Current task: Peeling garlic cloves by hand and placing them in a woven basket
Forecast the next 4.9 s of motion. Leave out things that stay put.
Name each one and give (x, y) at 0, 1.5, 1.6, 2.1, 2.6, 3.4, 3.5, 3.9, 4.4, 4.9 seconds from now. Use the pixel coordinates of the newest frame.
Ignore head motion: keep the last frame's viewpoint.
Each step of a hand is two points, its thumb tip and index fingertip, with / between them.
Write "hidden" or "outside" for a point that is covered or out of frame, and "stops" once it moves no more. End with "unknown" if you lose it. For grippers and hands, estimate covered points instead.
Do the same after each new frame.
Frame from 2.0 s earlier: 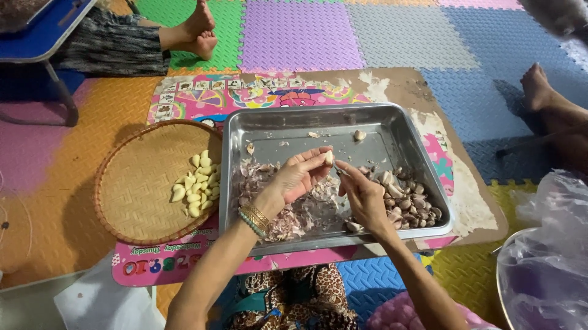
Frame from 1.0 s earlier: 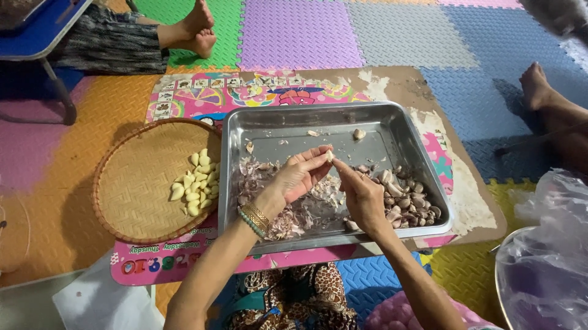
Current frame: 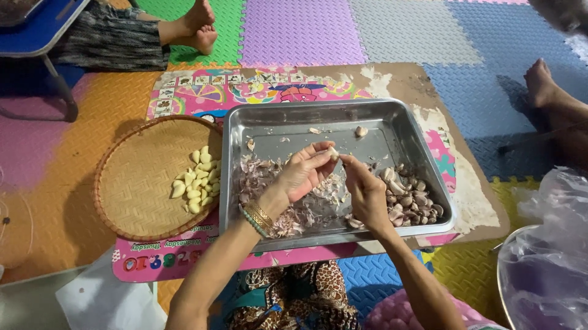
small black-handled knife: hidden hidden hidden (338, 167) (337, 169) (353, 164) (347, 168) (342, 165) (357, 157) (342, 166)
right hand: (351, 175)/(341, 157) (344, 173)/(336, 154) (344, 173)/(335, 156) (343, 175)/(336, 157) (342, 174)/(333, 156) (357, 166)/(351, 146) (351, 171)/(344, 150) (348, 171)/(337, 156) (361, 162)/(353, 143) (345, 175)/(338, 155)

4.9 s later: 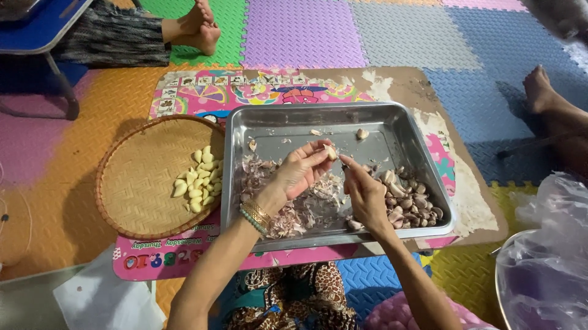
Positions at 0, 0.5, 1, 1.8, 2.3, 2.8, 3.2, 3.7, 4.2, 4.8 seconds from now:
garlic clove: (331, 152) (330, 152) (332, 156) (333, 159) (331, 159) (337, 168) (331, 158) (331, 157) (332, 157) (335, 162)
left hand: (328, 150)/(330, 141) (329, 150)/(330, 141) (331, 154)/(333, 146) (330, 157)/(332, 148) (337, 163)/(332, 152) (337, 170)/(335, 160) (329, 155)/(330, 147) (328, 154)/(329, 147) (330, 153)/(331, 148) (334, 159)/(337, 150)
right hand: (348, 176)/(341, 156) (347, 173)/(338, 155) (353, 168)/(344, 152) (349, 171)/(348, 150) (347, 175)/(336, 158) (355, 165)/(348, 148) (349, 175)/(341, 160) (347, 176)/(338, 157) (348, 175)/(339, 157) (354, 174)/(344, 154)

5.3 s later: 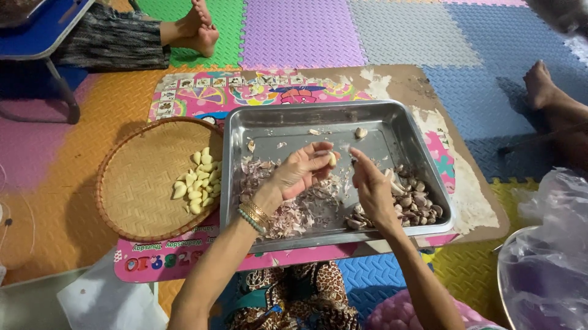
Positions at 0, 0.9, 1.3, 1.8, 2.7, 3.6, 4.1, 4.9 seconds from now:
small black-handled knife: (354, 163) hidden hidden hidden (349, 168) (341, 167) (356, 160) (338, 171)
left hand: (329, 157)/(330, 145) (325, 151)/(328, 142) (326, 152)/(329, 143) (326, 149)/(326, 150) (324, 152)/(325, 149) (335, 167)/(331, 153) (334, 168)/(334, 153) (325, 154)/(326, 149)
right hand: (358, 173)/(352, 150) (343, 174)/(334, 155) (346, 171)/(336, 155) (346, 172)/(337, 156) (353, 170)/(352, 161) (347, 172)/(337, 160) (360, 164)/(352, 148) (343, 178)/(334, 157)

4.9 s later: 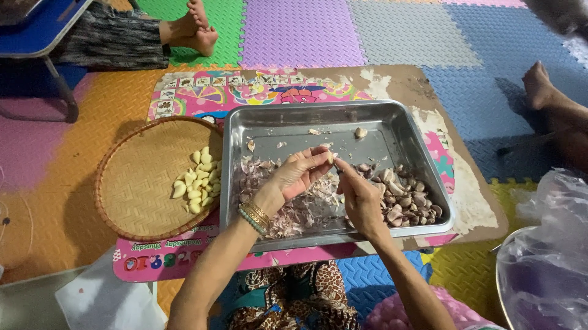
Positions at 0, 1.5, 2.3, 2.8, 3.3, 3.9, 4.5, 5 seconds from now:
garlic clove: (330, 158) (333, 169) (332, 161) (331, 159) (332, 159) (336, 167) (332, 159) (335, 160)
small black-handled knife: (339, 171) hidden (351, 168) (341, 174) hidden hidden (357, 165) (347, 169)
left hand: (326, 154)/(327, 148) (334, 167)/(338, 156) (331, 162)/(333, 149) (330, 160)/(332, 147) (331, 164)/(335, 148) (335, 175)/(338, 156) (331, 161)/(334, 150) (333, 164)/(334, 152)
right hand: (344, 178)/(335, 157) (355, 174)/(346, 155) (357, 173)/(355, 164) (345, 181)/(337, 161) (346, 179)/(336, 162) (362, 172)/(354, 153) (364, 167)/(361, 157) (356, 169)/(347, 156)

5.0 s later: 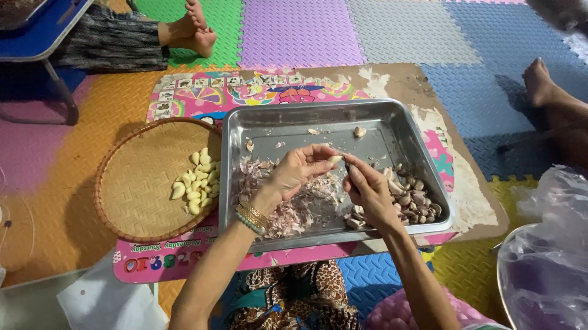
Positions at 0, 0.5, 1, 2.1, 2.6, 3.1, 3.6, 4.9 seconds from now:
small black-handled knife: (347, 169) (346, 171) (347, 172) (347, 183) (349, 173) (348, 165) (342, 168) (343, 166)
left hand: (333, 163)/(334, 152) (333, 160)/(332, 149) (330, 159)/(330, 148) (325, 163)/(327, 152) (331, 160)/(335, 150) (329, 156)/(335, 145) (327, 152)/(332, 139) (328, 153)/(333, 139)

